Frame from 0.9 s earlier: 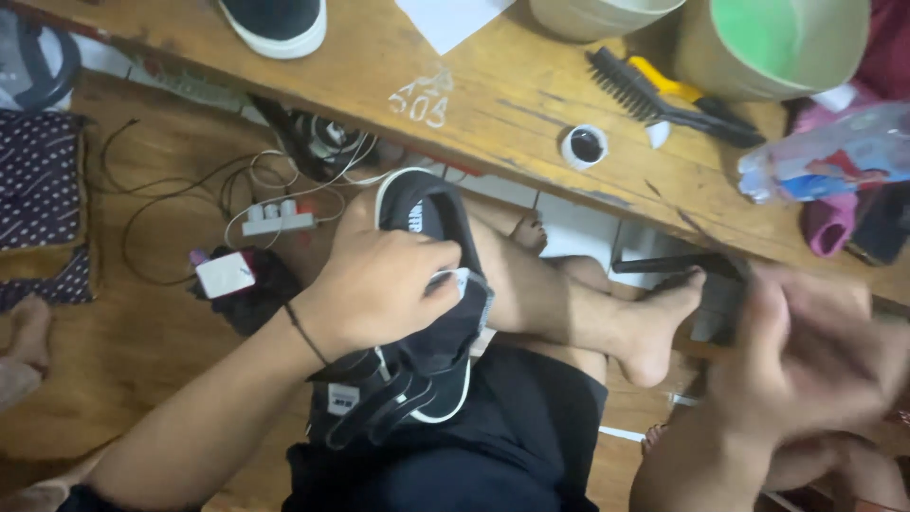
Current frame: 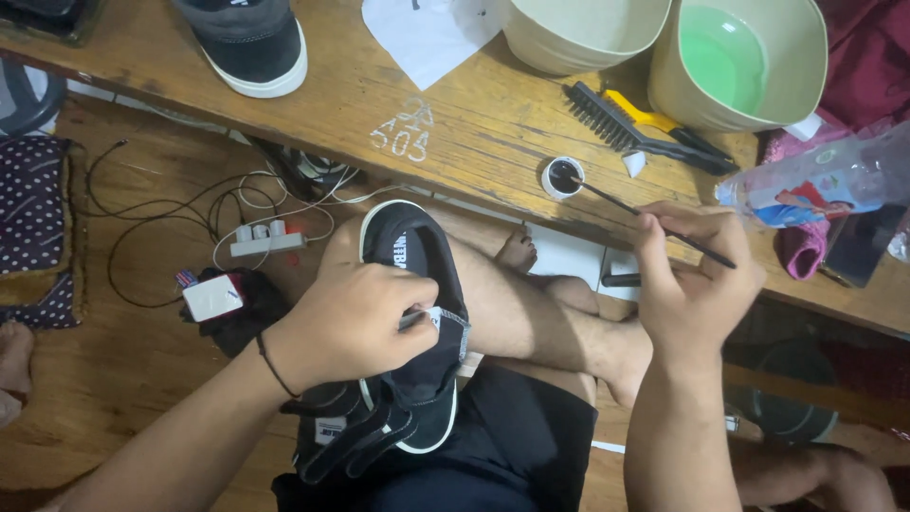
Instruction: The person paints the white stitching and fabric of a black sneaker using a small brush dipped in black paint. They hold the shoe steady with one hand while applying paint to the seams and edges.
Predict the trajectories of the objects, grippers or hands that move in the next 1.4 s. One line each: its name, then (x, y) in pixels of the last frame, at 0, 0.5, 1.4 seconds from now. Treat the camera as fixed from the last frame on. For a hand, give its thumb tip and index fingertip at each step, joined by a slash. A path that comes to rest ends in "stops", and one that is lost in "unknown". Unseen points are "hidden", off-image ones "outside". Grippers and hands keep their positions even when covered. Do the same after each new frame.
thin black paintbrush: (651, 222) (640, 215) (636, 183)
right hand: (650, 210)/(663, 228) (644, 205)/(654, 221) (627, 178)/(634, 180)

